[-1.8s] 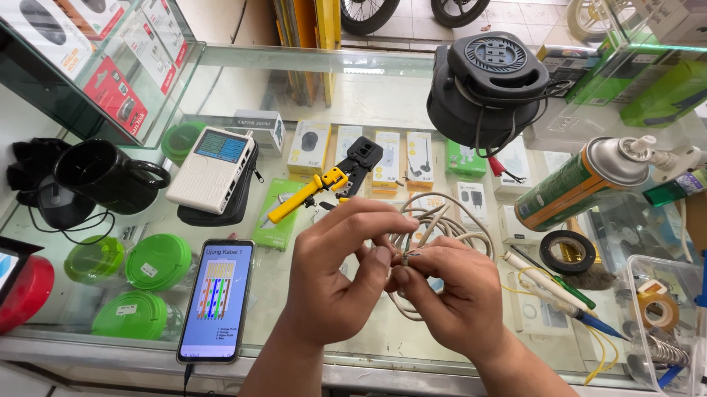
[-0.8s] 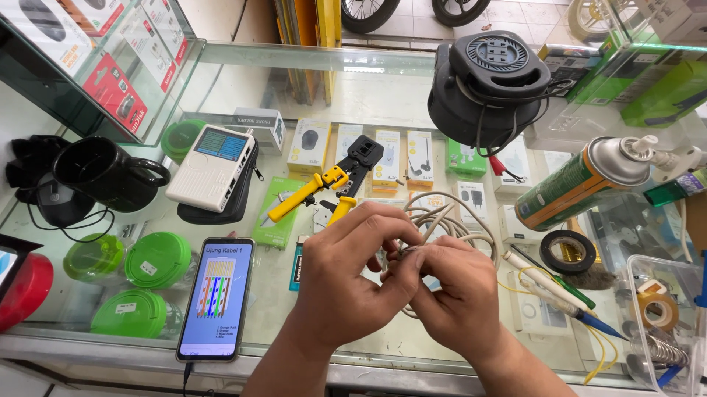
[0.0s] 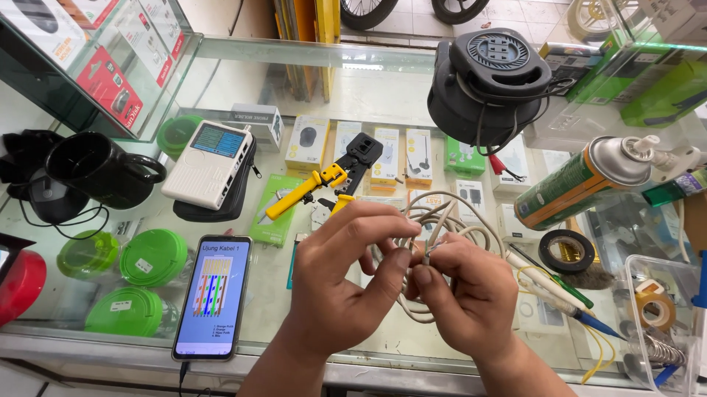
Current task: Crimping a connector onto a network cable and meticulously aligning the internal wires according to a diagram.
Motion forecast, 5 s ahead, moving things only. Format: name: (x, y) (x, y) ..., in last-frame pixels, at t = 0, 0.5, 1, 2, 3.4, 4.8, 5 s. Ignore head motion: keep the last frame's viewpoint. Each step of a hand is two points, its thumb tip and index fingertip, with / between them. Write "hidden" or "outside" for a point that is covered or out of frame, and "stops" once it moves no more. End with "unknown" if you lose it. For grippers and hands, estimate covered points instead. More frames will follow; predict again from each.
coiled grey network cable: (433, 234) (432, 234) (432, 235) (429, 238) (416, 237) (431, 237) (435, 235)
left hand: (401, 247)/(413, 235) (407, 252)/(417, 244) (408, 248)/(418, 243) (388, 257)/(399, 255) (384, 278)/(397, 278) (374, 227)/(390, 223) (408, 247)/(409, 239)
right hand: (421, 268)/(427, 274) (421, 269)/(421, 274) (416, 270)/(418, 277) (407, 274)/(409, 277) (405, 297)/(391, 294) (433, 247)/(418, 250) (437, 250)/(423, 253)

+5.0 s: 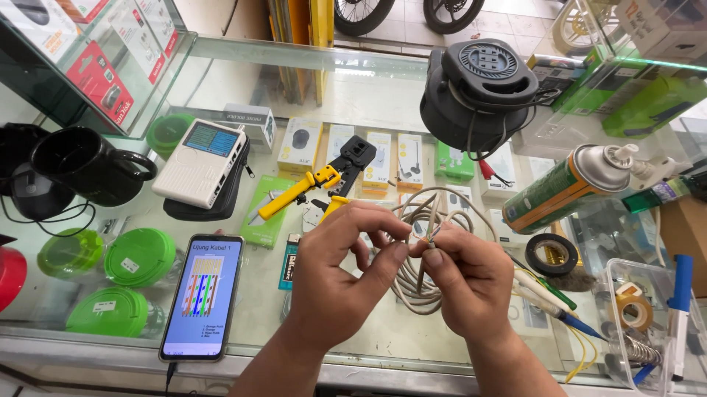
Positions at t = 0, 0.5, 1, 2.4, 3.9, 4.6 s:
right hand: (430, 250)/(416, 253) (425, 255)/(412, 258) (420, 263)/(406, 261) (430, 263)/(415, 263) (419, 251)/(413, 257) (410, 250)/(409, 263)

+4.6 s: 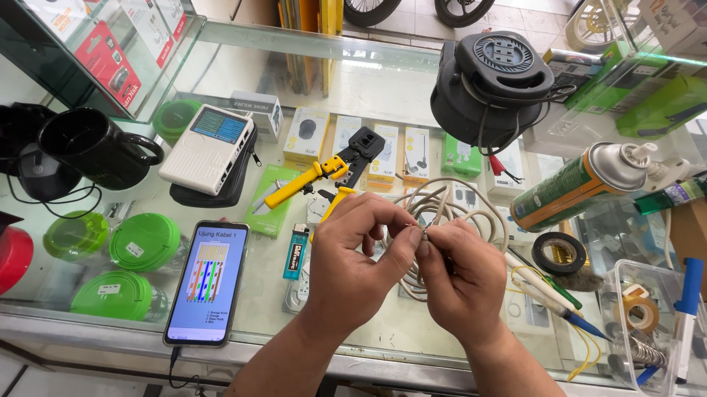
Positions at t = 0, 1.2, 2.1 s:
left hand: (412, 230)/(410, 238) (412, 228)/(415, 213) (399, 230)/(399, 234)

